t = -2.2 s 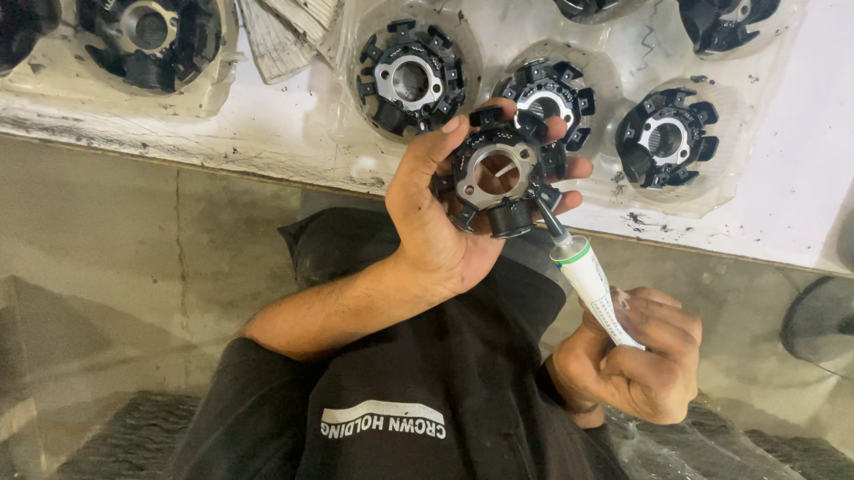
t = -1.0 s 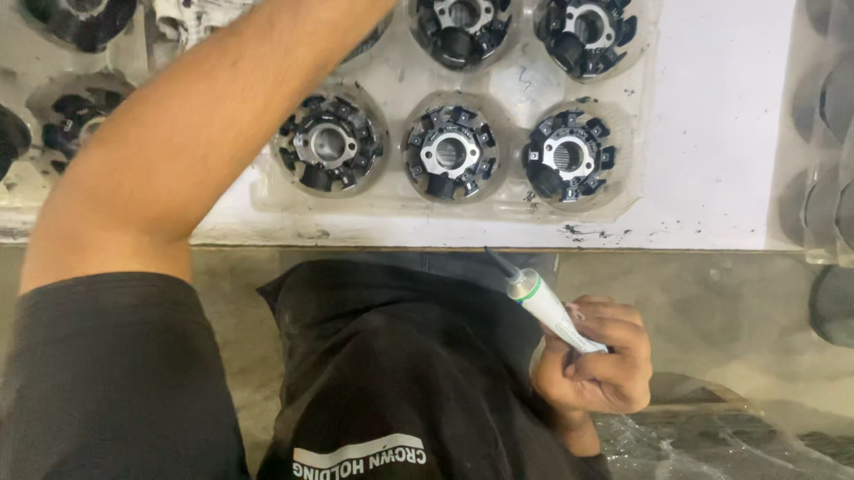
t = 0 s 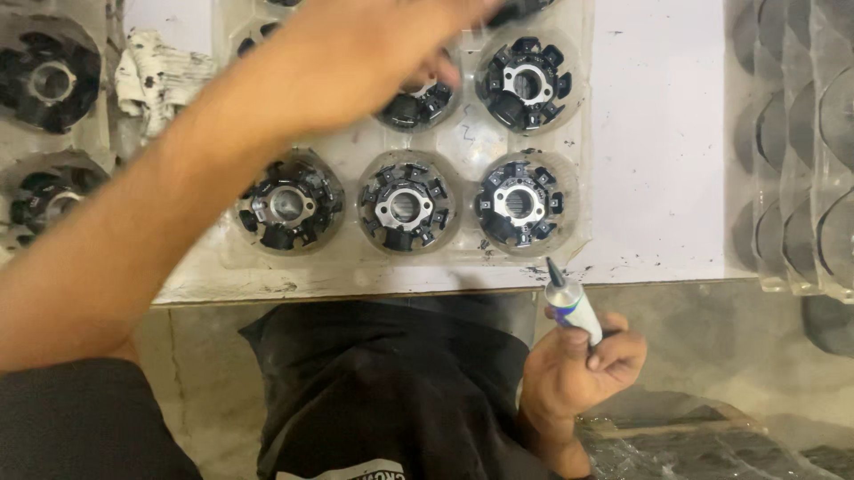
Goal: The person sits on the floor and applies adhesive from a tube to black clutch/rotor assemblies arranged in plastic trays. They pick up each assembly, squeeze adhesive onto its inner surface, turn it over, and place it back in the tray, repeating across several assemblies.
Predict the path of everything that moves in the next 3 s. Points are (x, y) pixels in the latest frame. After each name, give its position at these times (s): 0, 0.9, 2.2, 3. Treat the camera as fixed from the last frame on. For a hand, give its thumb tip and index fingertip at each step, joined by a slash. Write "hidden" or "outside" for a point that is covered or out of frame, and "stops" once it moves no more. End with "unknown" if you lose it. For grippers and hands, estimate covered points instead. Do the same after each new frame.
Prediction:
adhesive tube with black nozzle: (572, 307) (479, 363) (470, 356) (505, 353)
black rotor assembly with metal hub: (504, 8) (299, 285) (353, 290) (362, 273)
left hand: (469, 76)/(456, 75) (273, 312)/(313, 219) (350, 304)/(377, 261) (292, 248)/(357, 223)
right hand: (571, 330)/(591, 353) (491, 370)/(536, 396) (495, 375)/(515, 415) (513, 360)/(530, 417)

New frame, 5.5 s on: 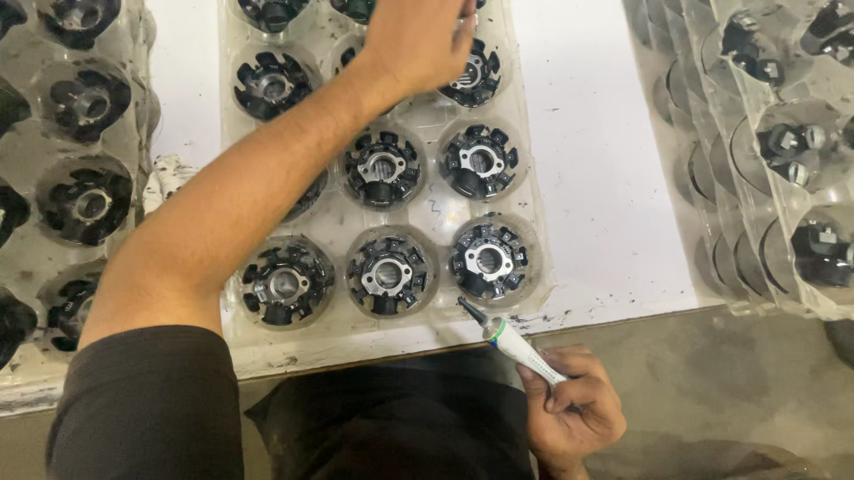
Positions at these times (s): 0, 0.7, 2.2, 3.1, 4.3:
adhesive tube with black nozzle: (514, 344) (586, 341) (467, 392) (476, 393) (494, 391)
black rotor assembly with metal hub: (467, 72) (478, 217) (339, 366) (350, 341) (377, 335)
left hand: (483, 44)/(469, 34) (481, 247)/(457, 229) (349, 373)/(359, 325) (351, 348)/(367, 316) (325, 314)/(373, 288)
right hand: (525, 363)/(553, 398) (593, 369)/(608, 396) (483, 390)/(512, 441) (499, 404)/(518, 450) (509, 392)/(527, 447)

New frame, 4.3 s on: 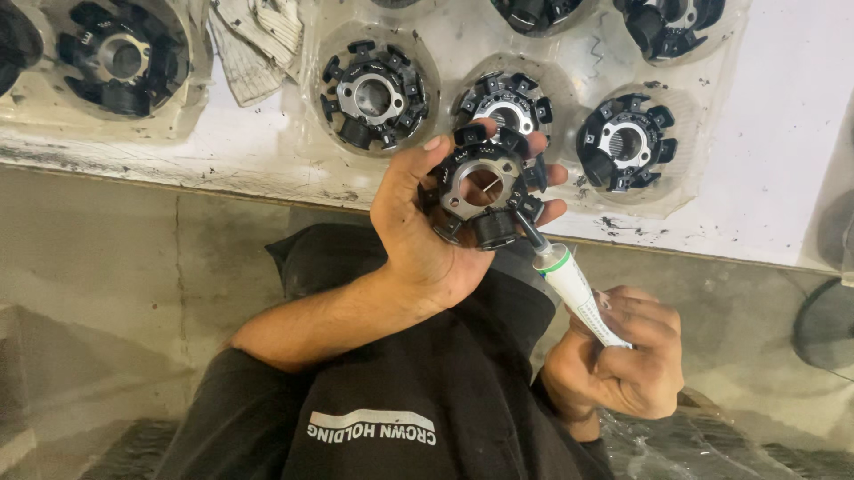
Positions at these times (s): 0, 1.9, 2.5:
adhesive tube with black nozzle: (571, 285) (689, 273) (571, 231)
right hand: (588, 291)/(593, 346) (683, 299)/(684, 326) (567, 257)/(605, 277)

